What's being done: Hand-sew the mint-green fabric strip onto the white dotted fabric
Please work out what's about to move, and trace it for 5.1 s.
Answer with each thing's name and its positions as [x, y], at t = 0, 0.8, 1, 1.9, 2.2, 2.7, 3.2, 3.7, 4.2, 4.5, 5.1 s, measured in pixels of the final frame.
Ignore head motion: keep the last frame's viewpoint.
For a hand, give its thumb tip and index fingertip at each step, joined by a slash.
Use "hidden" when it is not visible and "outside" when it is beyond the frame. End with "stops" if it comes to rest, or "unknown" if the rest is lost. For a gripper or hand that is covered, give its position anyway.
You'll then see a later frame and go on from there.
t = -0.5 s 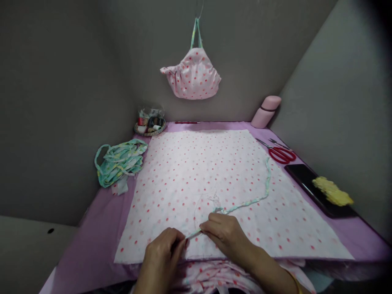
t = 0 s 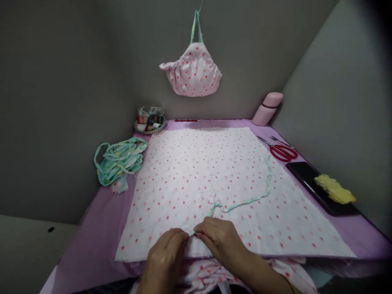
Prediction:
left hand: [182, 239]/[188, 240] [183, 229]/[182, 249] [188, 233]/[188, 243] [179, 237]/[183, 238] [177, 238]/[184, 242] [181, 243]/[184, 240] [177, 254]/[189, 242] [184, 238]/[188, 242] [182, 237]/[185, 242] [182, 241]/[186, 240] [178, 230]/[183, 238]

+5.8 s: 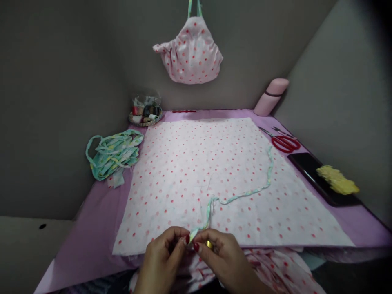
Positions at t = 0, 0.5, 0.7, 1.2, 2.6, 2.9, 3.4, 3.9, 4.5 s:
sewing needle with white thread: [211, 230] [209, 227] [209, 228] [209, 228] [210, 227] [213, 225] [198, 230] stops
left hand: [186, 239]/[190, 240] [192, 247]/[196, 243] [192, 249]/[195, 241] [200, 242]/[199, 250] [199, 240]/[193, 252] [190, 231]/[183, 241] [173, 225]/[175, 223] [167, 231]/[175, 228] [167, 225]/[171, 216]
right hand: [195, 243]/[194, 251] [195, 240]/[196, 247] [196, 238]/[199, 248] [198, 236]/[198, 245] [196, 238]/[199, 246] [204, 231]/[200, 226] [197, 221]/[193, 227] stops

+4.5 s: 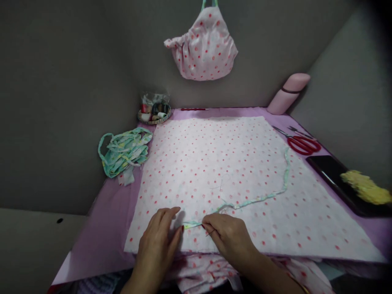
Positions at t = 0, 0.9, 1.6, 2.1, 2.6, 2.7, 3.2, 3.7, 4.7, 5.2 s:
left hand: [178, 226]/[181, 217] [183, 223]/[182, 228] [183, 232]/[192, 229] [185, 234]/[195, 234] [180, 240]/[186, 236] [179, 241]/[186, 237] [180, 246]/[185, 236] [178, 236]/[182, 241] [176, 256]/[187, 241] [182, 236]/[189, 241]

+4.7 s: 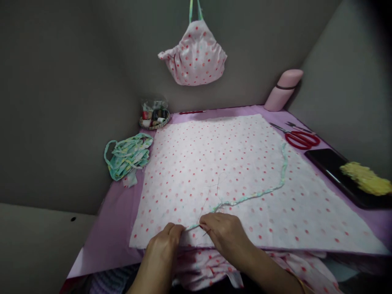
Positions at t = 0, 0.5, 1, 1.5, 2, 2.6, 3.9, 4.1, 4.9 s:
sewing needle with white thread: [206, 233] [206, 232] [206, 232] [206, 234] [206, 233] [203, 221] [194, 233] stops
left hand: [176, 251]/[186, 236] [180, 232]/[187, 236] [191, 230]/[190, 238] [190, 233]/[189, 246] [186, 229]/[185, 230] [183, 231]/[181, 222] [182, 231]/[182, 229] [182, 231]/[182, 229] [181, 236]/[186, 235]
right hand: [204, 222]/[203, 230] [205, 222]/[204, 230] [204, 223]/[204, 231] [204, 224]/[202, 231] [204, 224]/[204, 232] [205, 220]/[203, 223] [202, 236]/[198, 242] [203, 239]/[194, 238] [204, 239]/[197, 241]

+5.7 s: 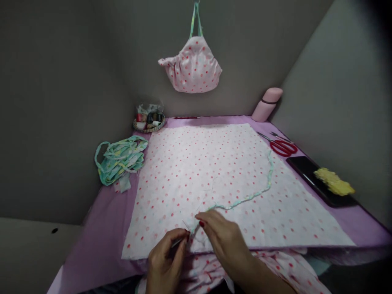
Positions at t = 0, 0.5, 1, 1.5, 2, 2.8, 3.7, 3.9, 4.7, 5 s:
mint-green fabric strip: [230, 207] [220, 206] [230, 207] [230, 203] [230, 205] [221, 204] [230, 203] stops
sewing needle with white thread: [195, 219] [195, 186] [240, 123] [208, 205] [231, 152] [214, 199] [195, 232] [194, 237] [192, 232] [191, 233]
right hand: [202, 222]/[192, 220] [201, 176]/[201, 181] [243, 123]/[245, 128] [216, 210]/[209, 207] [233, 153]/[232, 156] [216, 207]/[215, 202] [202, 236]/[195, 243] [204, 237]/[201, 246] [203, 237]/[201, 242] [203, 238]/[200, 243]

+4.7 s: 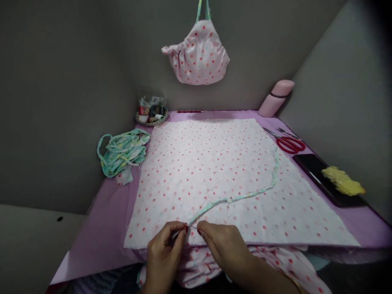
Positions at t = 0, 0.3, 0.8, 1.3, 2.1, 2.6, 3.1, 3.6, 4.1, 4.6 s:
sewing needle with white thread: [193, 226] [192, 227] [191, 227] [191, 227] [193, 227] [184, 219] [287, 110] [197, 219] [224, 144] [208, 172]
left hand: [182, 230]/[185, 229] [183, 231]/[186, 229] [182, 231]/[187, 231] [184, 230]/[182, 240] [184, 232]/[186, 239] stops
right hand: [204, 231]/[201, 236] [204, 232]/[201, 236] [203, 233]/[199, 235] [201, 231]/[198, 235] [201, 231]/[199, 236] [185, 216]/[186, 221] [294, 77]/[292, 95] [200, 221]/[199, 219] [225, 144]/[225, 148] [211, 176]/[208, 174]

